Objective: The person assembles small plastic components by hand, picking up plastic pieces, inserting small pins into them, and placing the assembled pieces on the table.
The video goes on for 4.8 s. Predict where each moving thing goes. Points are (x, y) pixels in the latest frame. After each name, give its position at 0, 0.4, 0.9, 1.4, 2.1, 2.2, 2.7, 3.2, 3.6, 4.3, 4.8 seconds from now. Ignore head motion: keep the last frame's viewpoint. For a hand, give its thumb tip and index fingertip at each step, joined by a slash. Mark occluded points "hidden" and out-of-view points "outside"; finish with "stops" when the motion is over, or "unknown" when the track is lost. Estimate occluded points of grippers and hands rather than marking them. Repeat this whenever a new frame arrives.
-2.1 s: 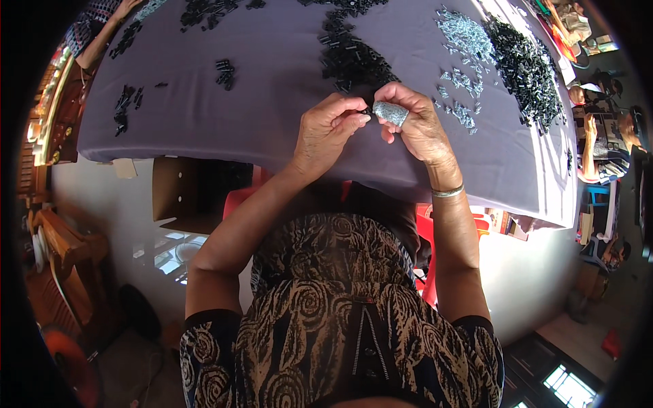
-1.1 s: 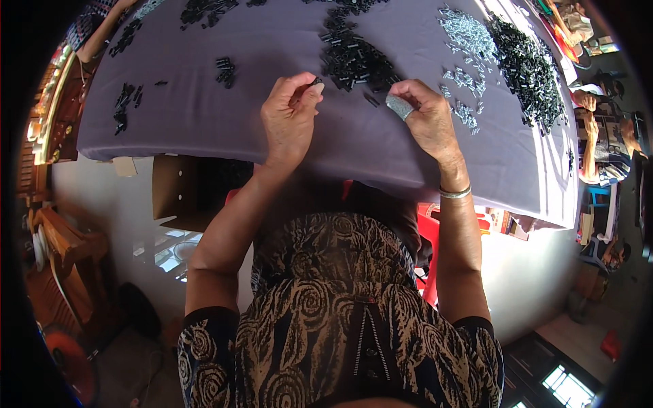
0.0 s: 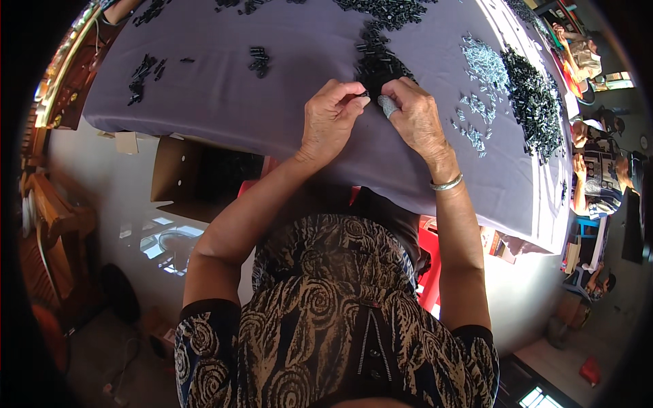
small black plastic piece: (364, 95) (382, 113) (383, 116) (384, 115) (398, 118) (400, 120) (392, 140) (394, 142) (395, 143) (323, 92) (284, 69)
left hand: (364, 101)/(363, 91) (381, 121)/(381, 109) (381, 123)/(381, 112) (380, 121)/(381, 111) (392, 127)/(393, 114) (392, 128)/(393, 116) (395, 143)/(405, 129) (392, 144)/(406, 145) (398, 150)/(401, 136) (282, 69)/(282, 59) (361, 107)/(364, 97)
right hand: (388, 102)/(386, 93) (399, 112)/(399, 105) (392, 119)/(392, 113) (398, 112)/(393, 101) (429, 107)/(388, 126) (426, 107)/(384, 131) (395, 131)/(380, 143) (370, 149)/(366, 158) (394, 144)/(383, 150) (429, 114)/(425, 111) (397, 123)/(405, 119)

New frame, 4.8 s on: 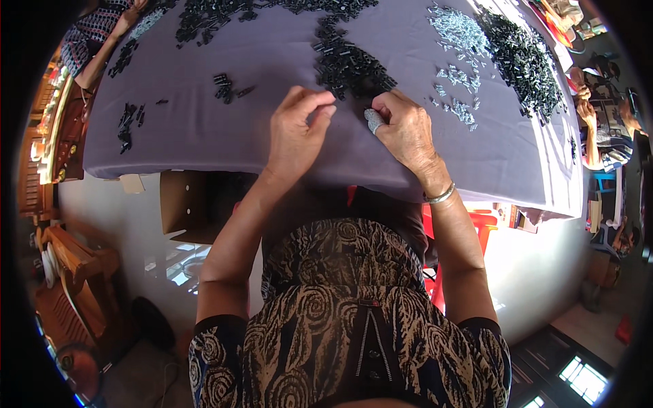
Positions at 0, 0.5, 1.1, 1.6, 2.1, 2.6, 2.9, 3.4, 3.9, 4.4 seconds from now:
small black plastic piece: (360, 108) (356, 111) (356, 117) stops
left hand: (329, 108)/(330, 98) (354, 122)/(355, 105) (328, 105)/(336, 99) (353, 128)/(357, 115) stops
right hand: (374, 114)/(380, 108) (356, 120)/(367, 109) (387, 100)/(393, 94) (441, 104)/(442, 97) (440, 108)/(439, 101) (433, 101)/(432, 94) (440, 95)/(440, 85) (430, 106)/(424, 95) (428, 107)/(422, 97) (438, 103)/(429, 89)

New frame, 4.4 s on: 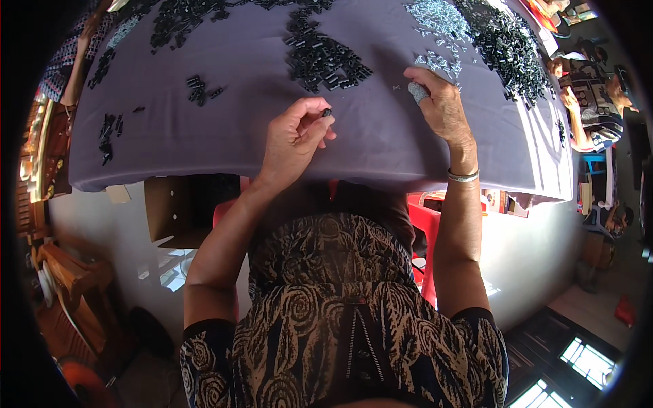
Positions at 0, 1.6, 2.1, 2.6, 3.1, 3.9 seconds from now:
small black plastic piece: (326, 113) hidden (330, 115) (327, 107) (325, 111) (302, 96)
right hand: (417, 91)/(407, 76) (440, 71)/(423, 63) (429, 72)/(416, 63) (348, 98)/(345, 94) (331, 105)/(330, 99) (388, 79)/(386, 72)

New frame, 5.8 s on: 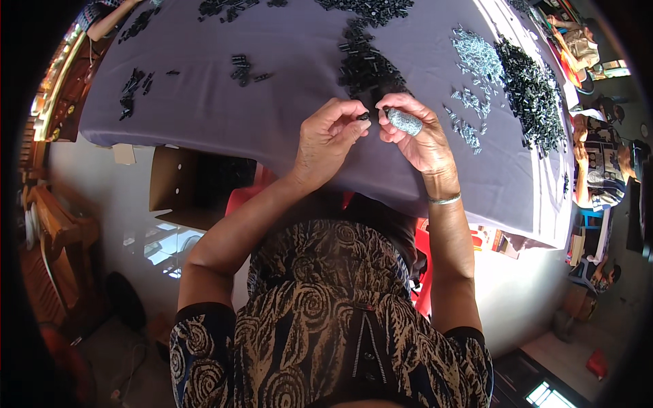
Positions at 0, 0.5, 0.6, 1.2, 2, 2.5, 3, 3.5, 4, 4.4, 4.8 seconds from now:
small black plastic piece: (363, 116) (364, 119) (364, 120) (367, 121) (361, 114) (354, 104) (366, 115) (365, 120) (366, 121) (365, 123) (373, 126)
small black plastic insert: (387, 109) (381, 114) (380, 115) (373, 121) (365, 114) hidden hidden hidden hidden hidden hidden
left hand: (365, 124)/(366, 112) (367, 126)/(367, 116) (367, 126)/(368, 116) (368, 130)/(370, 117) (359, 121)/(360, 109) (352, 111)/(354, 103) (360, 120)/(363, 110) (363, 126)/(365, 111) (366, 130)/(360, 117) (366, 131)/(363, 121) (372, 134)/(371, 123)
right hand: (398, 114)/(386, 100) (391, 115)/(387, 105) (389, 117)/(386, 107) (383, 119)/(379, 112) (371, 113)/(371, 108) (361, 108)/(361, 105) (391, 102)/(373, 102) (377, 116)/(373, 127) (375, 118)/(373, 121) (372, 123)/(373, 121) (379, 120)/(375, 129)

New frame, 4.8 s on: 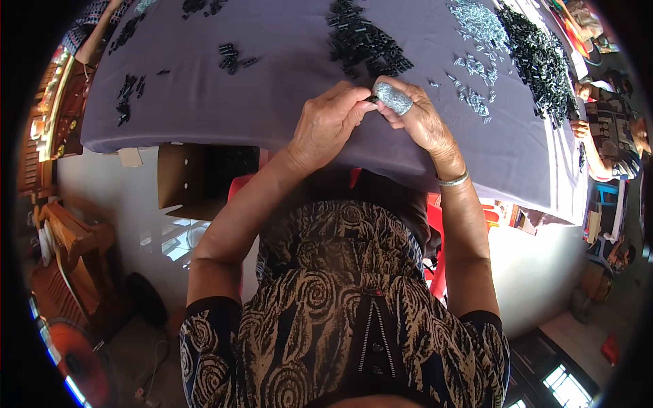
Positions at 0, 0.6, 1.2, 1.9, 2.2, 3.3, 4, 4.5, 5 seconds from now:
small black plastic piece: (371, 99) (374, 98) (382, 118) hidden hidden hidden (271, 71) stops
left hand: (371, 107)/(368, 96) (369, 107)/(364, 95) (382, 123)/(383, 106) (361, 111)/(365, 98) (353, 107)/(364, 104) (285, 61)/(276, 43) (429, 81)/(431, 63) (430, 78)/(431, 64) (418, 83)/(430, 69)
right hand: (377, 91)/(374, 102) (404, 72)/(377, 103) (388, 105)/(371, 124) (343, 113)/(327, 139) (336, 116)/(322, 129) (447, 91)/(440, 80) (435, 81)/(426, 78) (441, 82)/(434, 79) (488, 88)/(485, 71)

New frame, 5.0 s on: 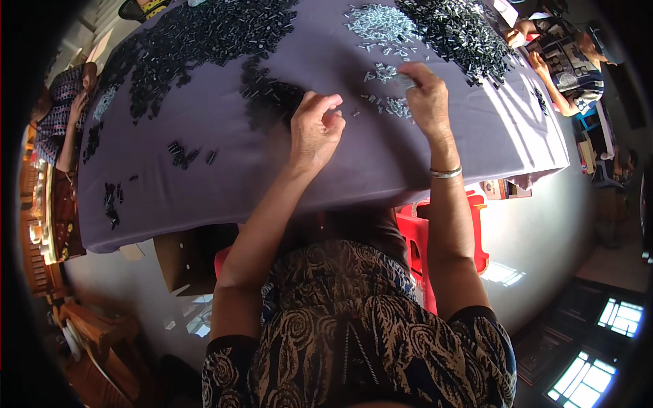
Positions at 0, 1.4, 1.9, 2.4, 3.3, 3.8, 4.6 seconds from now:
left hand: (337, 115)/(341, 98) (346, 104)/(343, 93) (336, 101)/(333, 89) (340, 103)/(336, 89) (343, 103)/(343, 86) (347, 106)/(340, 83) (346, 103)/(336, 79)
right hand: (406, 86)/(396, 71) (370, 102)/(362, 97) (349, 96)/(349, 102) (346, 93)/(348, 111) (351, 100)/(351, 99) (355, 97)/(357, 100) (370, 89)/(371, 85)

